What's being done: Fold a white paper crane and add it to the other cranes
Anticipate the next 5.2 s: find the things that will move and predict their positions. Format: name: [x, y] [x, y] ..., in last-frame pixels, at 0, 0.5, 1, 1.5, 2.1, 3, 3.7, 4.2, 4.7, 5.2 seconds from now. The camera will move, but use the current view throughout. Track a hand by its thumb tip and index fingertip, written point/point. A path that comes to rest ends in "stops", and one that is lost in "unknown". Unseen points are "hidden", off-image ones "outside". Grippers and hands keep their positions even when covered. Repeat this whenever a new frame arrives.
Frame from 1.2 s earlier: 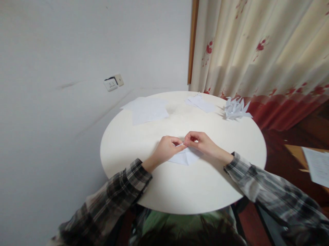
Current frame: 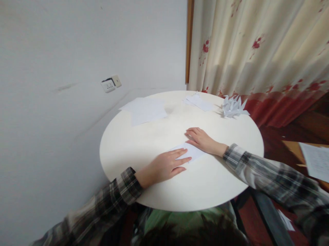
left hand: [184, 170]/[191, 160] [184, 170]/[190, 162] [182, 170]/[191, 161] [182, 169]/[189, 160] [181, 170]/[189, 165] [180, 168]/[189, 164] [180, 169]/[189, 165] [180, 170]/[190, 165] [178, 168]/[190, 160] [180, 165]/[190, 159]
right hand: [187, 142]/[185, 136] [187, 142]/[184, 135] [189, 139]/[190, 139] [190, 153]/[195, 151] [189, 154]/[191, 150] [192, 157]/[189, 150] [193, 157]/[192, 150] [192, 157]/[191, 150] [200, 149]/[200, 146] [194, 163]/[185, 148]

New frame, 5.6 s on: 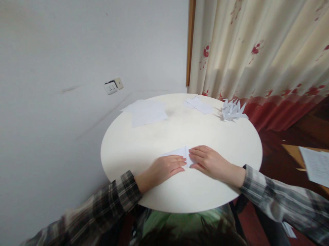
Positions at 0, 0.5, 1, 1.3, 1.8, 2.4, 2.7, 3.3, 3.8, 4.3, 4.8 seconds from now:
left hand: [184, 170]/[187, 165] [187, 170]/[188, 166] [188, 163]/[188, 163] [188, 160]/[188, 164] [185, 159]/[181, 161] [185, 160]/[189, 156] [185, 160]/[189, 157] [185, 168]/[188, 164] [185, 168]/[188, 165] [183, 168]/[187, 164] [173, 163]/[187, 163]
right hand: [191, 168]/[189, 159] [192, 167]/[192, 167] [191, 162]/[192, 165] [190, 163]/[192, 165] [191, 160]/[192, 160] [192, 159]/[192, 160] [192, 159]/[192, 161] [190, 163]/[193, 161] [196, 170]/[198, 163] [195, 162]/[199, 161] [197, 167]/[194, 163]

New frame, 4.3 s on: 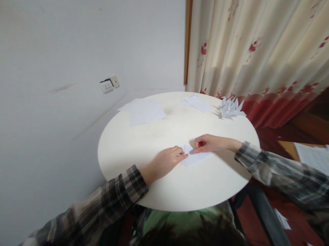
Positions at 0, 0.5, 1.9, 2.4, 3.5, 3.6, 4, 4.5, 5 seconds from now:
left hand: [184, 160]/[187, 157] [174, 156]/[188, 156] [179, 160]/[189, 158] [177, 160]/[188, 157] [184, 163]/[185, 159] [186, 169]/[185, 160] [185, 165]/[186, 161] [182, 167]/[185, 164] [184, 168]/[188, 165]
right hand: [195, 154]/[200, 153] [197, 158]/[194, 155] [203, 162]/[199, 158] [199, 162]/[198, 156] [191, 165]/[186, 161] [192, 166]/[187, 163] [192, 165]/[188, 164] [192, 165]/[191, 165] [192, 163]/[184, 151]

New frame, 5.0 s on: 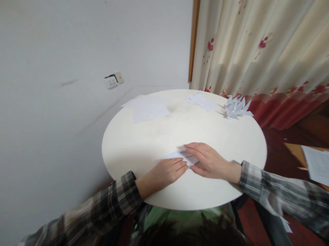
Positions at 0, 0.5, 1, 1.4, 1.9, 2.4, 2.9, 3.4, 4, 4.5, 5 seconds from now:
left hand: [184, 171]/[188, 168] [185, 172]/[186, 171] [183, 166]/[185, 167] [183, 167]/[185, 168] [187, 168]/[185, 168] [186, 171]/[185, 171] [186, 164]/[185, 165] [183, 158]/[183, 153] [185, 161]/[187, 157] [184, 163]/[186, 157] [183, 163]/[187, 160]
right hand: [192, 166]/[185, 154] [191, 169]/[182, 159] [191, 165]/[186, 161] [192, 163]/[187, 160] [192, 163]/[188, 161] [192, 164]/[186, 162] [191, 162]/[185, 159] [188, 157]/[189, 161] stops

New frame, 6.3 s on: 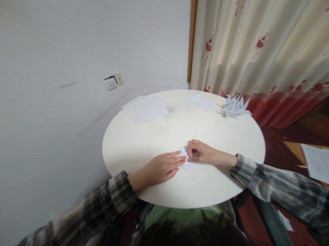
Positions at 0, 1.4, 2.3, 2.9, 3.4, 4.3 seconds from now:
partly folded white origami paper: [185, 158] [183, 159] [183, 160] [178, 158] [177, 159] [179, 150]
left hand: [177, 169]/[188, 163] [173, 170]/[183, 164] [172, 169]/[183, 162] [171, 159]/[175, 158] [174, 160]/[172, 153] [171, 155]/[172, 157]
right hand: [190, 160]/[192, 158] [191, 161]/[195, 163] [187, 153]/[187, 152] [189, 166]/[179, 161] [189, 169]/[178, 162] [192, 160]/[182, 153]

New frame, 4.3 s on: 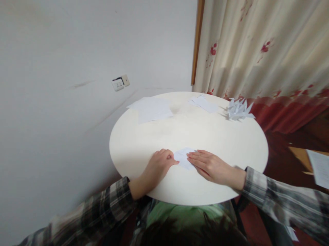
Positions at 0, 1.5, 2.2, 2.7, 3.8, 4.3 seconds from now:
partly folded white origami paper: [184, 159] [186, 166] [186, 165] [186, 165] [187, 167] [184, 169]
left hand: [176, 163]/[177, 164] [177, 177]/[186, 168] [181, 179]/[191, 170] [181, 178]/[191, 170] [182, 179]/[190, 170] [179, 172]/[182, 167]
right hand: [196, 168]/[187, 162] [200, 169]/[195, 166] [200, 170]/[197, 168] [196, 172]/[197, 167] [190, 163]/[189, 160] [192, 167]/[189, 169]

